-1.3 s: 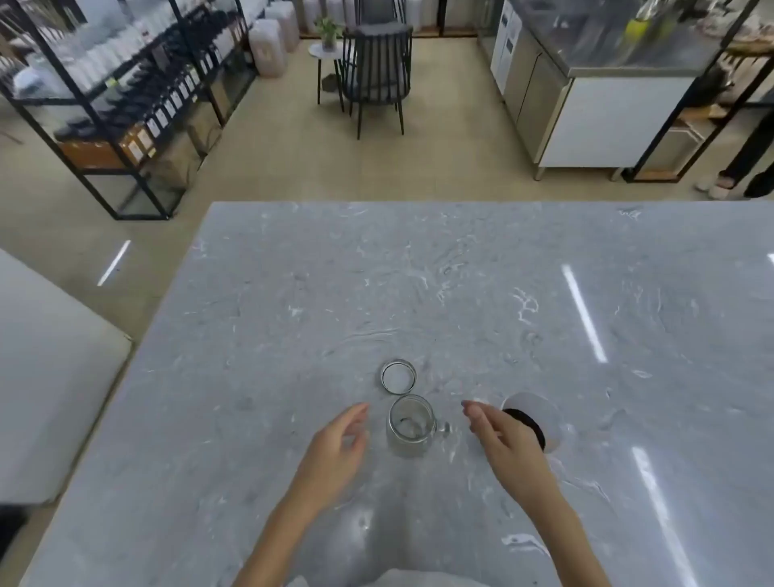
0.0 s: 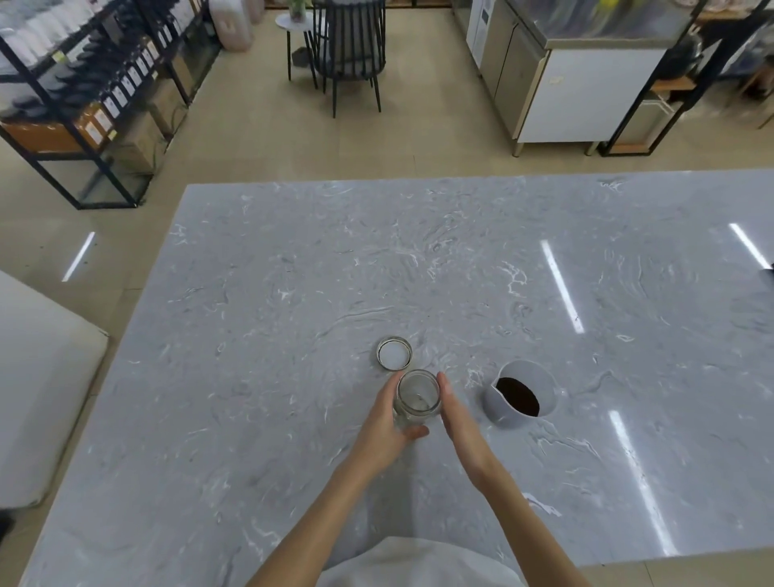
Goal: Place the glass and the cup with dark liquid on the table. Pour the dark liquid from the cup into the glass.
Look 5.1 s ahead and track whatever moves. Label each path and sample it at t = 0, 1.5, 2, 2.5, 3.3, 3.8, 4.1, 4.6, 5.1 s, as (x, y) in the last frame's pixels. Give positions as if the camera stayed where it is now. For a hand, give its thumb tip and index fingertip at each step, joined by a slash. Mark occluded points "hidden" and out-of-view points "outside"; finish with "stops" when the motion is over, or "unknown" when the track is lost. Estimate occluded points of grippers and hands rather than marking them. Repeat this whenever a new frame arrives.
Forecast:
clear glass jar mug with handle: (417, 397) (423, 396) (423, 396) (423, 396) (423, 396) (420, 395) (423, 393) (426, 393) (438, 378)
translucent plastic measuring cup: (520, 393) (529, 393) (528, 395) (534, 400) (525, 402) (524, 404) (519, 406) (499, 376) (483, 362)
left hand: (430, 435)/(407, 375) (541, 417)/(510, 376) (532, 410)/(514, 376) (548, 425)/(516, 370) (503, 421)/(497, 376) (437, 432)/(411, 370) (443, 424)/(414, 372) (439, 425)/(420, 372) (443, 408)/(438, 352)
right hand: (442, 387)/(438, 374) (529, 419)/(523, 373) (527, 413)/(517, 373) (541, 439)/(523, 351) (519, 426)/(513, 373) (523, 442)/(506, 367) (519, 432)/(506, 375) (495, 406)/(487, 348) (482, 387)/(459, 336)

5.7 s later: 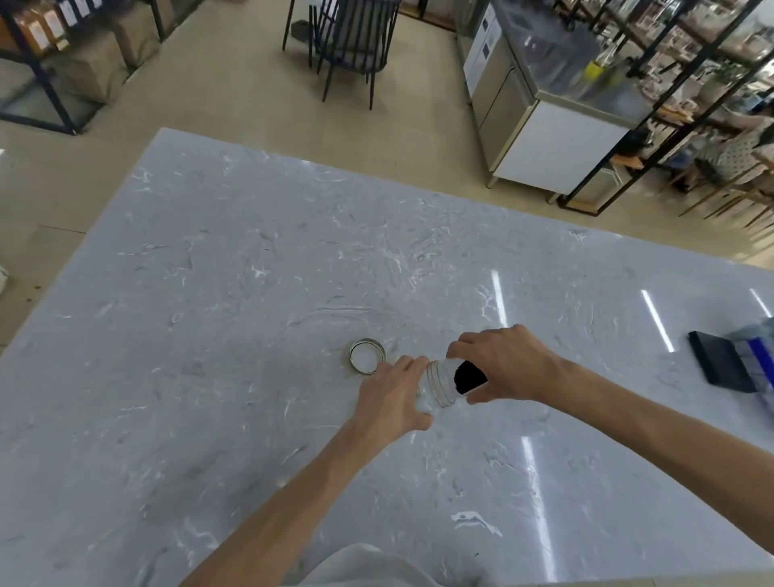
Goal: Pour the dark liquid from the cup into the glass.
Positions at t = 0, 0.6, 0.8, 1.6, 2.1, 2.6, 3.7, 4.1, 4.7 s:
clear glass jar mug with handle: (429, 387) (458, 334) (465, 326) (468, 305) (473, 299) (472, 297) (476, 302) (478, 303) (471, 304)
translucent plastic measuring cup: (469, 375) (497, 312) (503, 302) (497, 275) (497, 267) (494, 266) (522, 212) stops
left hand: (428, 419)/(424, 361) (472, 363)/(453, 312) (480, 356)/(460, 309) (487, 329)/(462, 280) (493, 321)/(468, 273) (491, 318)/(463, 265) (498, 315)/(470, 273) (498, 319)/(472, 283) (492, 325)/(469, 280)
right hand: (464, 396)/(448, 353) (487, 326)/(461, 289) (497, 316)/(467, 279) (500, 288)/(470, 260) (503, 281)/(473, 258) (501, 282)/(473, 257) (502, 277)/(485, 260) (506, 275)/(488, 261) (509, 286)/(478, 262)

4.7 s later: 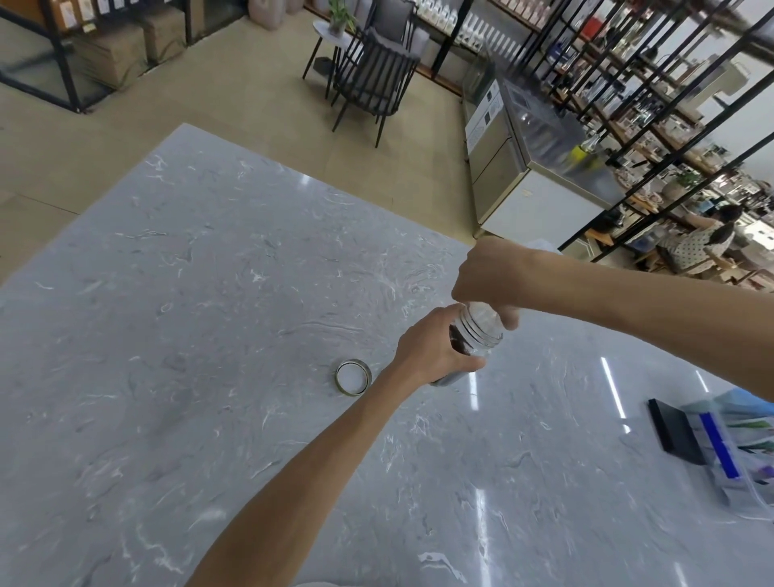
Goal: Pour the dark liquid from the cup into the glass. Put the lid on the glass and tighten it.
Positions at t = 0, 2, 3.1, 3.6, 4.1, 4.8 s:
clear glass jar mug with handle: (469, 336) (480, 304) (344, 417) stops
translucent plastic measuring cup: (526, 257) (587, 266) (446, 437) stops
left hand: (488, 359)/(470, 314) (508, 321)/(486, 268) (346, 448)/(356, 392) (341, 451)/(352, 390) (337, 450)/(344, 377) (329, 352)/(324, 332)
right hand: (510, 324)/(482, 298) (530, 291)/(506, 218) (424, 461)/(432, 395) (425, 465)/(436, 392) (426, 466)/(442, 388) (416, 360)/(414, 342)

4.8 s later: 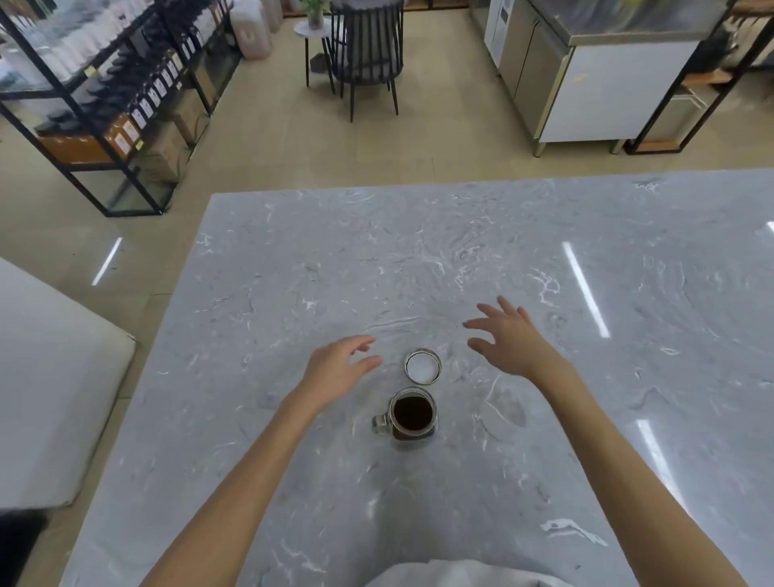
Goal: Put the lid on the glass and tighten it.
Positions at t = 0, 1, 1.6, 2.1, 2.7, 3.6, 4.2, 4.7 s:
gold metal jar lid: (422, 367) (389, 346) (439, 383) (413, 406) (412, 415) (411, 408) (412, 412) (414, 416)
left hand: (381, 358)/(374, 339) (387, 325)/(407, 348) (411, 453)/(377, 369) (421, 449)/(404, 376) (421, 445)/(406, 386) (421, 449)/(414, 390) stops
right hand: (471, 336)/(466, 316) (384, 371)/(381, 314) (428, 408)/(425, 358) (410, 427)/(388, 378) (417, 433)/(376, 404) (384, 432)/(427, 390) (402, 413)/(392, 367) (405, 408)/(404, 353)

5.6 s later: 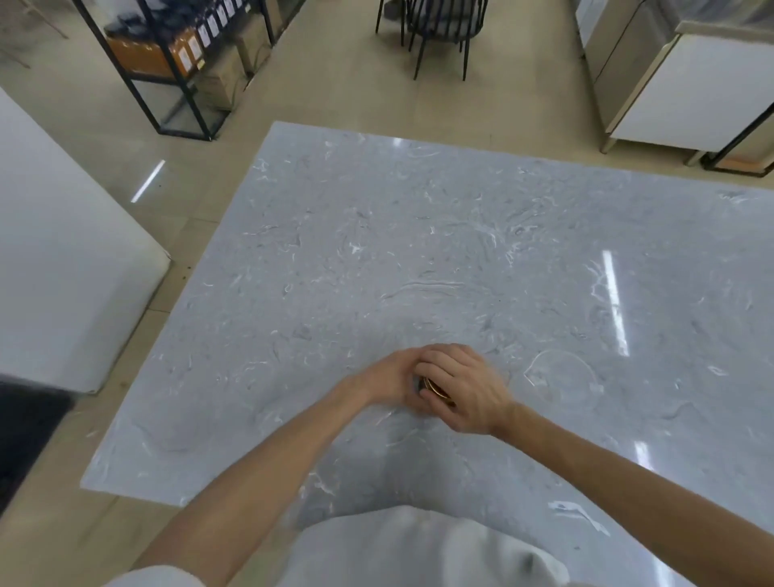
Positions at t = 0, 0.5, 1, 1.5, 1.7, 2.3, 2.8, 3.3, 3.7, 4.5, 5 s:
clear glass jar mug with handle: (427, 387) hidden hidden hidden hidden hidden (439, 381) (428, 367) (426, 286) (425, 270) (425, 270)
translucent plastic measuring cup: (560, 385) (560, 385) (560, 385) (560, 385) (560, 385) (560, 385) (560, 385) (560, 385) (560, 385) (552, 374) (548, 367)
gold metal jar lid: (438, 387) (447, 379) (450, 372) (446, 383) (445, 384) (446, 374) (447, 366) (433, 351) (429, 271) (427, 251) (427, 251)
left hand: (440, 400)/(446, 373) (447, 383)/(449, 374) (446, 392)/(449, 366) (448, 396)/(454, 382) (451, 391)/(452, 381) (447, 384)/(443, 371) (462, 412)/(438, 376) (427, 389)/(410, 341) (429, 306)/(426, 265) (423, 347)/(427, 333) (529, 361)/(522, 348)
right hand: (423, 385)/(419, 370) (428, 363)/(427, 365) (438, 356)/(436, 356) (426, 373)/(427, 373) (434, 363)/(432, 367) (434, 363)/(431, 361) (436, 375)/(450, 343) (433, 390)/(451, 344) (418, 301)/(441, 270) (503, 355)/(491, 338) (579, 372)/(589, 357)

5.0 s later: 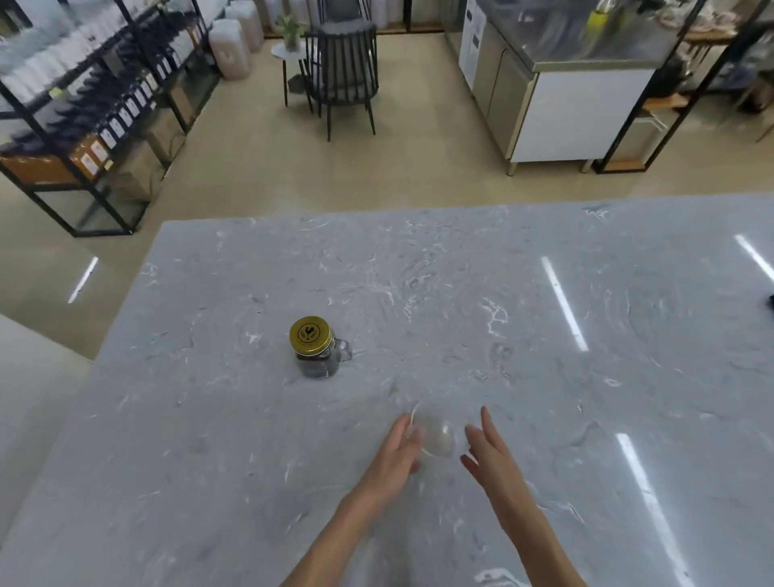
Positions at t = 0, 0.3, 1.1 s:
translucent plastic measuring cup: (439, 430) (402, 355) (402, 332)
left hand: (420, 427)/(419, 411) (388, 339)/(380, 332) (388, 323)/(366, 319)
right hand: (466, 428)/(480, 406) (420, 333)/(433, 321) (420, 329)/(437, 308)

